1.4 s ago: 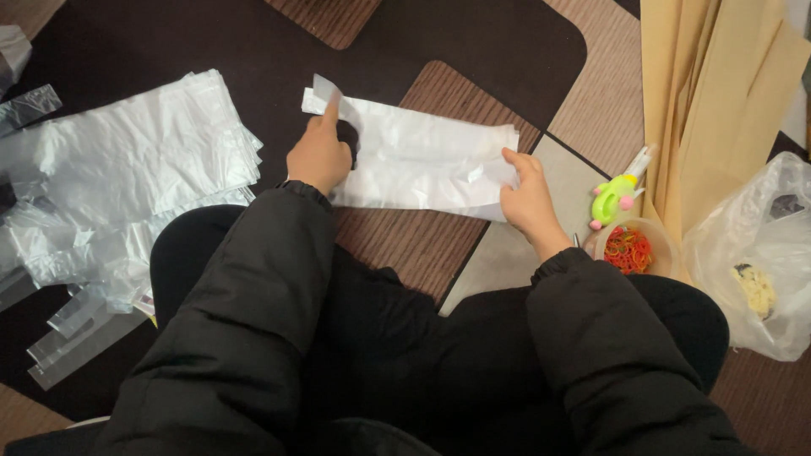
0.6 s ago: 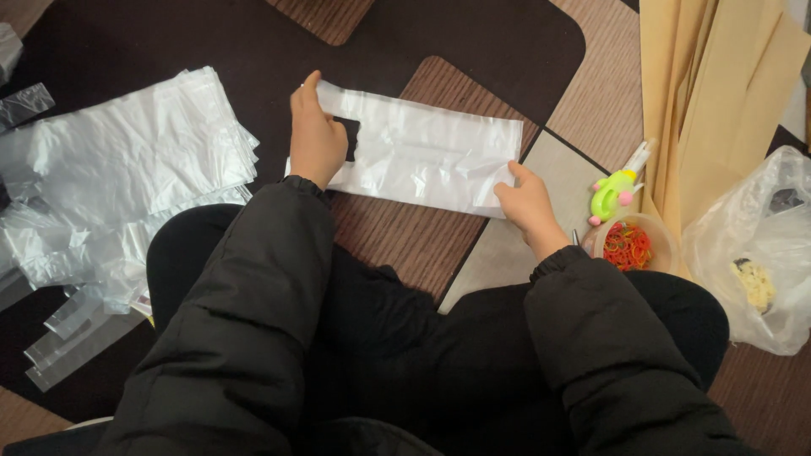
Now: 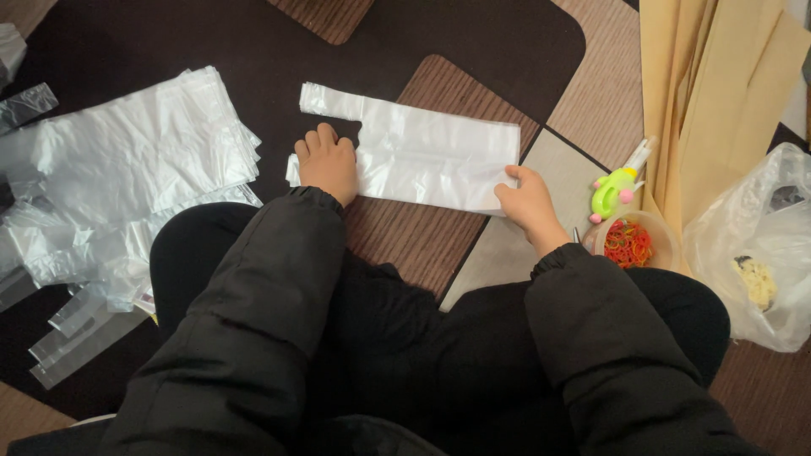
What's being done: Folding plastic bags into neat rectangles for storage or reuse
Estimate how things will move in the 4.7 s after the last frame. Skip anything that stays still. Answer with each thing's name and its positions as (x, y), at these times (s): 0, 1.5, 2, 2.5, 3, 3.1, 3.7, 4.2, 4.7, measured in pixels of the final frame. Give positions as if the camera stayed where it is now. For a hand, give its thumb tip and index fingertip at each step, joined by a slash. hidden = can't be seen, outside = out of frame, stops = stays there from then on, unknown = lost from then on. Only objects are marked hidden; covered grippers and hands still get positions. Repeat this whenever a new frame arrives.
translucent white plastic bag: (421, 155) (421, 149) (416, 148) (415, 146) (421, 152) (421, 150) (422, 148) (424, 138) (424, 138)
left hand: (341, 166)/(344, 163) (425, 199)/(424, 204) (464, 237)/(468, 228) (469, 234)/(471, 228) (351, 144)/(344, 129) (357, 149)/(349, 134) (355, 149)/(349, 134) (328, 172)/(332, 172) (262, 149)/(258, 155)
right hand: (500, 194)/(509, 176) (520, 152)/(517, 119) (496, 134)/(474, 117) (497, 134)/(478, 111) (529, 176)/(526, 171) (523, 176)/(521, 167) (514, 170)/(514, 169) (497, 182)/(494, 154) (496, 184)/(496, 150)

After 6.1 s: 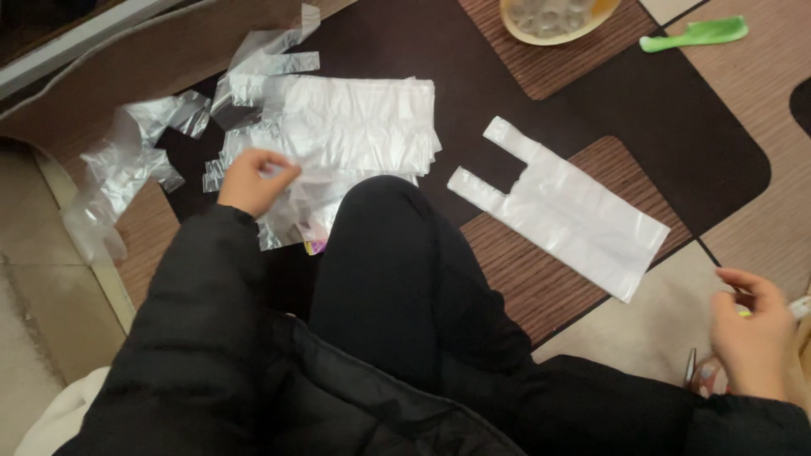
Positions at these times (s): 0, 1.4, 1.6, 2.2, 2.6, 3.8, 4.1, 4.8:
translucent white plastic bag: (310, 196) (573, 221) (594, 223) (605, 235) (598, 248) (585, 193) (573, 219) (567, 219)
left hand: (298, 169)/(288, 171) (556, 159)/(542, 146) (546, 185)/(543, 175) (521, 242)/(543, 225) (549, 229)/(541, 218) (489, 178)/(491, 174) (461, 207)/(476, 197) (500, 195)/(497, 199)
right hand: (727, 298)/(720, 274) (611, 280)/(617, 265) (641, 266)/(651, 252) (670, 256)/(675, 257) (654, 282)/(668, 277) (655, 259)/(654, 250) (618, 293)/(620, 282) (635, 284)/(634, 272)

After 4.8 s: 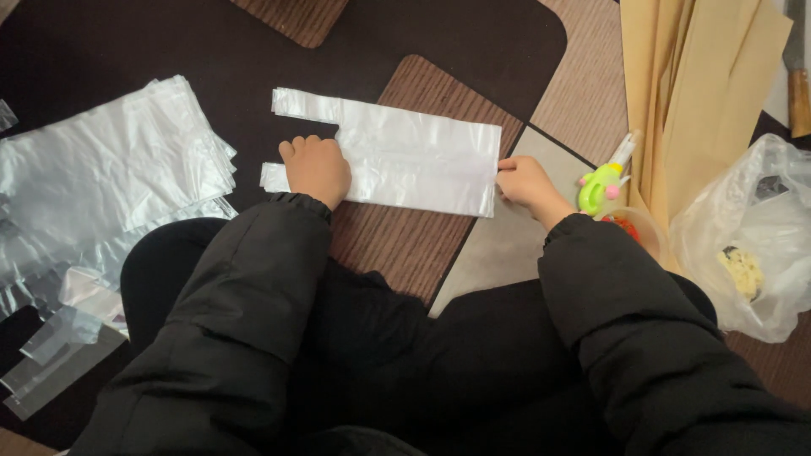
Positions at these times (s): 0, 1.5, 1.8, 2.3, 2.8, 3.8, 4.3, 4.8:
translucent white plastic bag: hidden hidden hidden outside outside outside outside (316, 137)
translucent white plastic bag: hidden hidden hidden outside outside outside outside (78, 192)
left hand: (332, 162)/(332, 167) (337, 160)/(335, 153) (211, 120)/(216, 110) (116, 269)/(87, 275) (46, 248)/(49, 270) outside (85, 167)/(54, 168) (312, 102)/(328, 116)
right hand: (498, 182)/(495, 170) (497, 176)/(498, 160) (516, 164)/(513, 149) (513, 158)/(507, 137) (482, 180)/(471, 156) (474, 179)/(470, 166) (458, 184)/(453, 168) (434, 207)/(422, 194)

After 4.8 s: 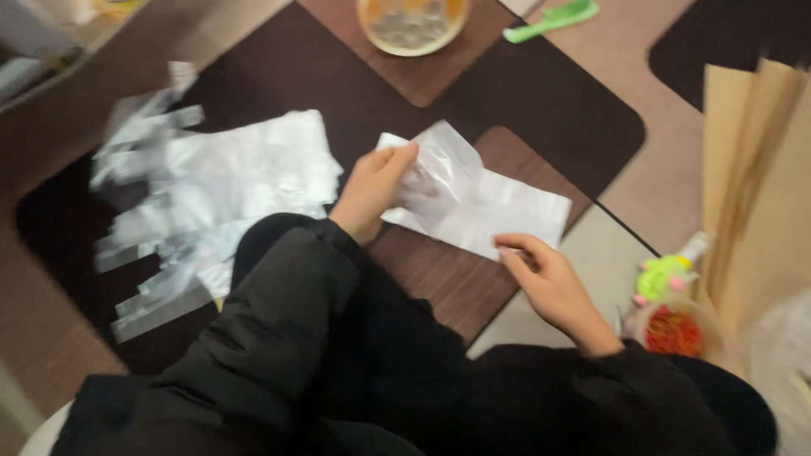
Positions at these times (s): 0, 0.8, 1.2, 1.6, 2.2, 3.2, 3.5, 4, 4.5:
translucent white plastic bag: (433, 171) (491, 254) (521, 279) (492, 173) (512, 215) (477, 212) (479, 214) stops
left hand: (426, 148)/(433, 162) (492, 215)/(474, 216) (501, 245)/(495, 254) (421, 155)/(447, 177) (464, 222)/(452, 206) (421, 200)/(418, 188) (417, 207)/(421, 181) stops
right hand: (504, 256)/(495, 243) (533, 240)/(528, 221) (535, 245)/(540, 241) (557, 218)/(539, 228) (563, 204)/(585, 206) (562, 237)/(564, 212) (572, 247)/(570, 224) (552, 252)/(576, 242) (551, 259)/(570, 247)

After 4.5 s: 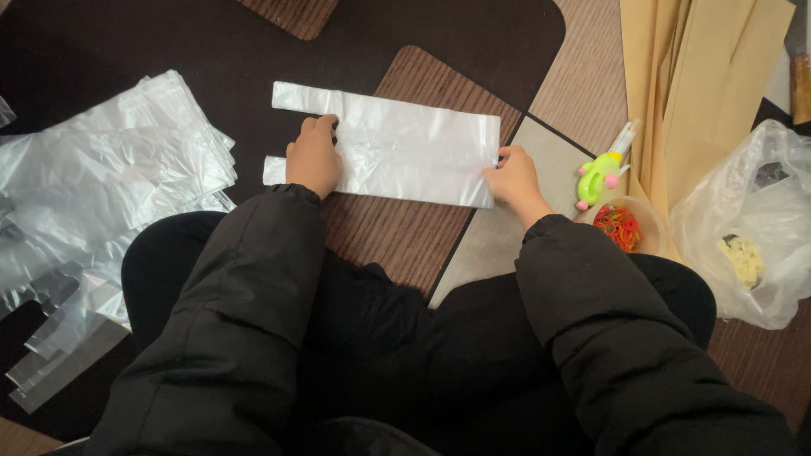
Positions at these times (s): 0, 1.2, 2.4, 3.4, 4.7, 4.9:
translucent white plastic bag: (400, 149) (402, 147) (377, 127) stops
translucent white plastic bag: (99, 171) (99, 171) (319, 115) (383, 156) (365, 178) (362, 168)
left hand: (331, 154)/(331, 121) (331, 149)/(323, 115) (300, 78)/(317, 98) (282, 106)/(278, 110) (294, 122)/(276, 133) (287, 124)/(274, 136)
right hand: (485, 173)/(501, 156) (490, 167)/(506, 147) (425, 196)/(446, 141) (516, 91)/(471, 115) (443, 154)/(445, 155) (415, 206)/(431, 143)

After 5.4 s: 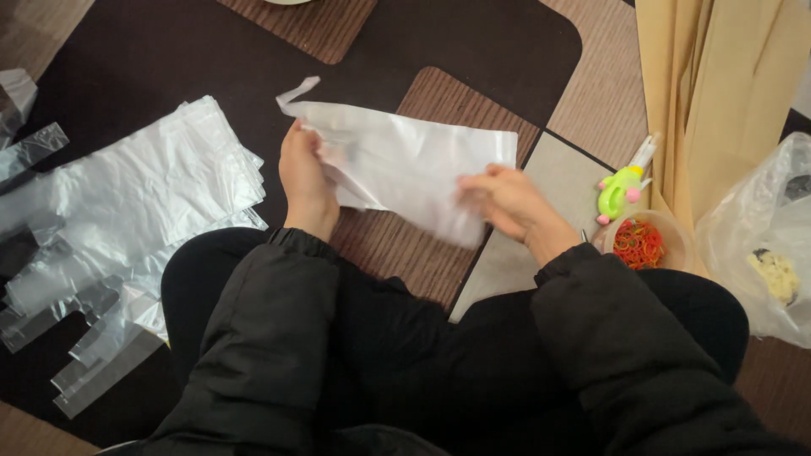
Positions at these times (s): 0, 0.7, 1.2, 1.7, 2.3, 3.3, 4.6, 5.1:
translucent white plastic bag: (403, 167) (428, 171) (422, 174) (421, 172) (424, 169) (426, 168) (441, 170) (441, 170)
crumpled clear plastic bag: (15, 142) (15, 142) (15, 142) (15, 142) (15, 142) (15, 142) (11, 170) (0, 163)
left hand: (315, 134)/(305, 120) (365, 190)/(362, 147) (331, 188)/(331, 142) (344, 180)/(353, 144) (342, 169)/(349, 128) (373, 182)/(361, 136) (52, 208)/(51, 198) (29, 182)/(14, 174)
right hand: (458, 183)/(484, 176) (515, 186)/(508, 146) (511, 188)/(506, 149) (504, 191)/(516, 149) (502, 187)/(520, 151) (516, 192)/(532, 161) (519, 176)/(517, 158) (513, 174)/(528, 154)

